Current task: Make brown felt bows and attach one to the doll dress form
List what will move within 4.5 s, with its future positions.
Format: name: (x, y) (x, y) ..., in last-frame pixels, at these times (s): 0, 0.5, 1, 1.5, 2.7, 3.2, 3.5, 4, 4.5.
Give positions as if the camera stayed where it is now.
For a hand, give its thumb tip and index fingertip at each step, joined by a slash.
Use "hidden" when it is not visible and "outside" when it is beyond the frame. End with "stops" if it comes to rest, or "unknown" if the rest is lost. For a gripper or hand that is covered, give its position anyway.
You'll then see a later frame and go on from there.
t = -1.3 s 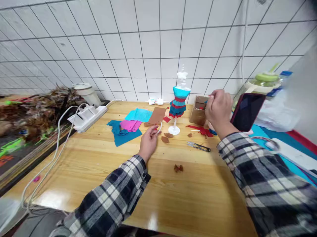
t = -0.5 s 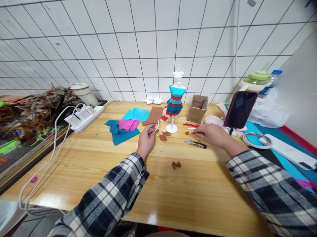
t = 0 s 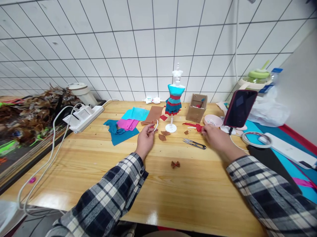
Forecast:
thin white tape roll: (156, 126) (156, 126) (155, 125) (155, 125) (155, 126) (156, 126) (155, 126) (156, 125) (166, 132)
white paper scrap: hidden hidden (191, 128) (191, 128) (193, 128) (192, 112) hidden hidden hidden
left hand: (154, 131)/(155, 125) (154, 132)/(155, 125) (154, 131)/(154, 125) (154, 132)/(154, 125) (154, 131)/(155, 125) (154, 131)/(155, 125) (154, 131)/(155, 125) (154, 131)/(155, 125) (165, 141)/(164, 130)
right hand: (202, 132)/(202, 133) (202, 133)/(202, 134) (208, 98)/(207, 102) (203, 104)/(201, 99) (193, 128)/(192, 127) (195, 113)/(193, 113) (200, 102)/(198, 101) (190, 130)/(186, 127) (178, 145)/(174, 135)

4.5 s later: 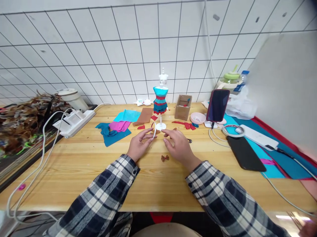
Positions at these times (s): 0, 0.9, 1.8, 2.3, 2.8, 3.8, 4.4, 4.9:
thin white tape roll: (155, 130) (162, 138) (163, 139) (161, 140) (160, 143) (127, 126) (132, 133) (132, 134)
narrow brown felt strip: (160, 132) (162, 140) (163, 140) (162, 139) (163, 142) (169, 137) (164, 142) (163, 144)
left hand: (154, 138)/(153, 128) (162, 144)/(162, 143) (162, 145)/(166, 144) (160, 143)/(162, 145) (160, 144)/(162, 146) (131, 128)/(133, 130) (142, 132)/(142, 132) (163, 145)/(162, 147)
right hand: (165, 140)/(161, 131) (164, 142)/(162, 138) (166, 140)/(163, 139) (164, 142)/(162, 133) (166, 140)/(166, 140) (171, 136)/(168, 138) (164, 142)/(164, 143) (164, 143)/(164, 144)

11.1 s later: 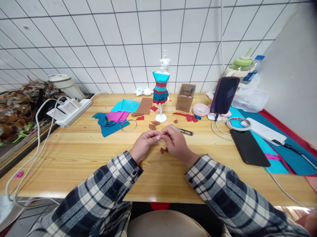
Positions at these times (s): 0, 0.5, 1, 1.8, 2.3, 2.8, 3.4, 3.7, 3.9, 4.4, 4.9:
narrow brown felt strip: (161, 136) (150, 133) (141, 131) (154, 135) (153, 136) (153, 135) (152, 132) (155, 129) (162, 130) (162, 134) (160, 132)
white tape backing strip: hidden hidden (144, 138) (196, 81) (192, 78) (189, 86) (180, 96) (162, 127) (163, 130) (174, 128) (173, 127)
left hand: (162, 137)/(163, 137) (133, 131)/(131, 133) (137, 137)/(136, 138) (154, 136)/(155, 138) (154, 136)/(154, 137) (153, 135)/(154, 137) (152, 132)/(153, 134) (156, 131)/(155, 125) (163, 130)/(160, 127) (161, 133)/(159, 134) (160, 132)/(158, 133)
right hand: (163, 135)/(162, 138) (162, 134)/(162, 135) (154, 150)/(154, 150) (194, 80)/(194, 81) (188, 81)/(188, 74) (187, 87)/(188, 81) (183, 100)/(181, 91) (165, 132)/(161, 128) (165, 131)/(163, 128) (175, 126)/(176, 130) (177, 122)/(178, 122)

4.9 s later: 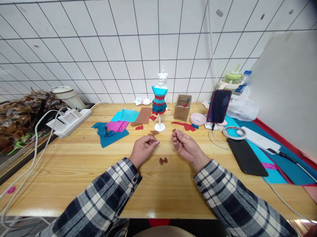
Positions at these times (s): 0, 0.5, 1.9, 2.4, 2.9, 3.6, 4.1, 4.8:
narrow brown felt strip: (159, 142) (159, 142) (160, 141) (159, 141) (161, 147) (162, 150) (162, 150) (163, 146)
white tape backing strip: (172, 138) (174, 134) (180, 108) (177, 106) hidden hidden hidden hidden
small white tape backing piece: hidden hidden hidden hidden hidden hidden (169, 141) (164, 146)
left hand: (159, 142)/(157, 143) (159, 142)/(157, 143) (161, 141)/(159, 143) (159, 141)/(158, 141) (162, 147)/(158, 147) (162, 150)/(159, 150) (163, 150)/(163, 150) (163, 148)/(164, 150)
right hand: (176, 133)/(177, 132) (176, 134)/(176, 131) (179, 111)/(177, 114) (181, 111)/(177, 104) (164, 147)/(161, 146) (162, 149)/(163, 151) (168, 140)/(168, 142) (165, 146)/(163, 148)

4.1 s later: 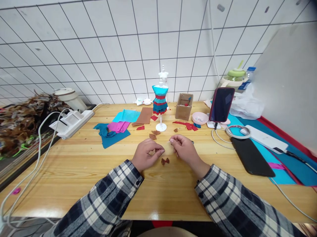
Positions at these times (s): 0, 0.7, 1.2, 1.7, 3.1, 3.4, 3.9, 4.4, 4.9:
narrow brown felt strip: (164, 150) (164, 147) (163, 147) (162, 148) (165, 150) (162, 144) (161, 143) (164, 145) (165, 145)
small white tape backing piece: (171, 142) (165, 147) (165, 148) (161, 147) (171, 140) (180, 105) hidden hidden hidden
left hand: (165, 151)/(164, 151) (164, 149)/(165, 150) (162, 148)/(164, 151) (162, 148)/(164, 156) (161, 150)/(166, 151) (157, 146)/(163, 146) (156, 144)/(161, 145) (160, 147)/(165, 146) (163, 147)/(168, 147)
right hand: (170, 140)/(170, 142) (166, 146)/(165, 148) (166, 147)/(162, 148) (166, 149)/(160, 146) (173, 138)/(177, 137) (184, 107)/(186, 105) (190, 102)/(185, 98) (167, 143)/(165, 142) (165, 145)/(165, 146)

